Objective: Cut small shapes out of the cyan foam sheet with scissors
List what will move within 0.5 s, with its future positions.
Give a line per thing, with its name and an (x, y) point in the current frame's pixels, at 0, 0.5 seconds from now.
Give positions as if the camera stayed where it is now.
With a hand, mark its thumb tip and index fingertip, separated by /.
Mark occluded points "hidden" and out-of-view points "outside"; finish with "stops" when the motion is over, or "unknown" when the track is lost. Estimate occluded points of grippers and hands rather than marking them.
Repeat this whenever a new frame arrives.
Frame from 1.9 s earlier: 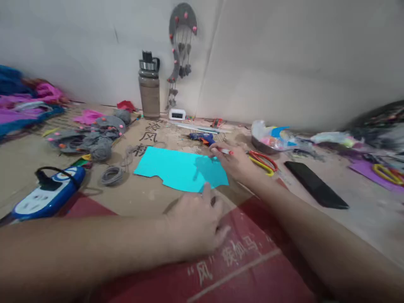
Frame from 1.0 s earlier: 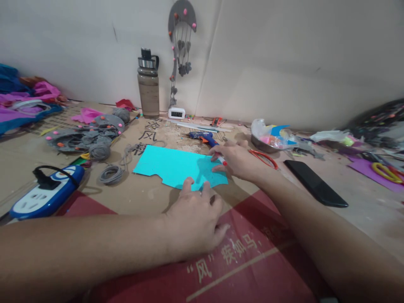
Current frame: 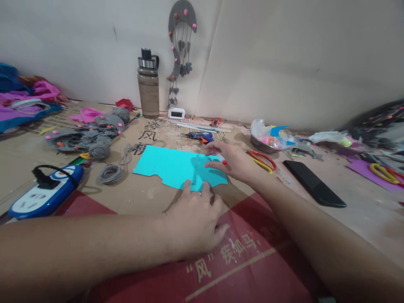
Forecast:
red and translucent white pen: (220, 157) (208, 158)
right hand: (204, 164)/(204, 151) (193, 162)/(194, 150)

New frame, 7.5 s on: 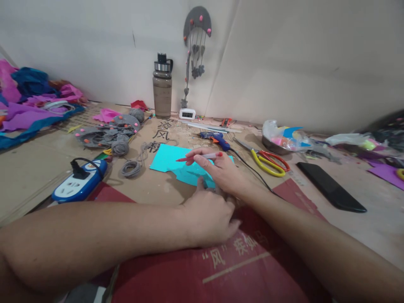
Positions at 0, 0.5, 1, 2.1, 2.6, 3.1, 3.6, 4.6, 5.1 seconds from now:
red and translucent white pen: hidden hidden hidden hidden (233, 164) (233, 164) (234, 164) (241, 159) (232, 165)
left hand: (241, 221)/(230, 201) (240, 221)/(229, 201) (241, 221)/(227, 201) (240, 218)/(228, 195) (233, 210)/(227, 195) (215, 163)/(210, 170) (212, 156)/(209, 163) (220, 182)/(222, 184) (229, 200)/(234, 200)

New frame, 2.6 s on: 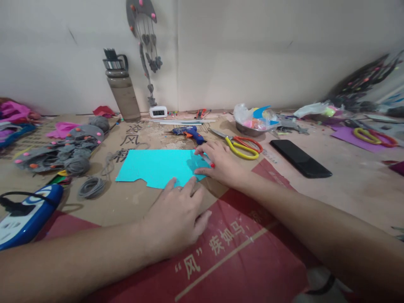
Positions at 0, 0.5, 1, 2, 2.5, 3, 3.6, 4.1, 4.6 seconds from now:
left hand: (208, 209)/(203, 194) (184, 163)/(181, 171) (180, 156)/(179, 164) (192, 183)/(197, 183) (198, 202)/(205, 200) (216, 264)/(208, 262) (205, 206)/(202, 204) (199, 202)/(195, 192) (201, 210)/(197, 202)
right hand: (196, 169)/(196, 156) (196, 169)/(197, 156) (195, 170)/(196, 156) (199, 159)/(200, 149) (196, 170)/(196, 155) stops

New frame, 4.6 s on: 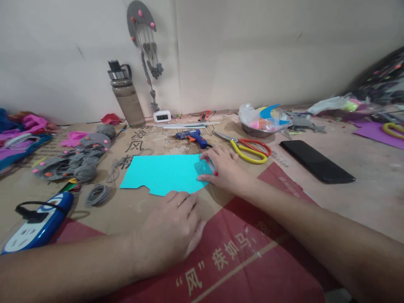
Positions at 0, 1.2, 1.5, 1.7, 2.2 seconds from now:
red and translucent white pen: (211, 167) (215, 159) (217, 156) (214, 154) (211, 159)
left hand: (203, 219)/(200, 210) (201, 207)/(200, 189) (200, 207)/(201, 189) (199, 207)/(200, 190) (200, 208)/(201, 192)

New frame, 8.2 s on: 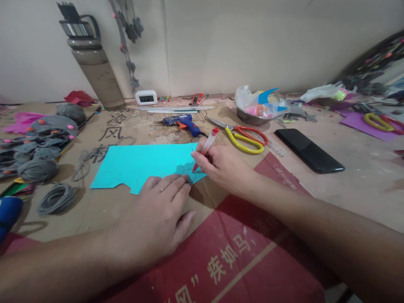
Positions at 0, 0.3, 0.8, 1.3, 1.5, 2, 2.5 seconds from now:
left hand: (191, 208)/(192, 188) (191, 207)/(193, 188) (191, 208)/(192, 188) (191, 208)/(193, 189) (191, 208)/(193, 189) (191, 208)/(194, 189) (173, 202)/(189, 197)

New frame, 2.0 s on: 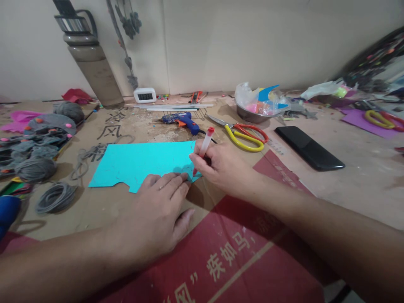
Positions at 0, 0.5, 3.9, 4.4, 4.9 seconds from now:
red and translucent white pen: (203, 151) hidden (218, 143) (207, 162) (200, 159)
left hand: (189, 206)/(193, 187) (172, 201)/(188, 195) (166, 190)/(184, 178) (169, 196)/(193, 184) (175, 197)/(194, 184)

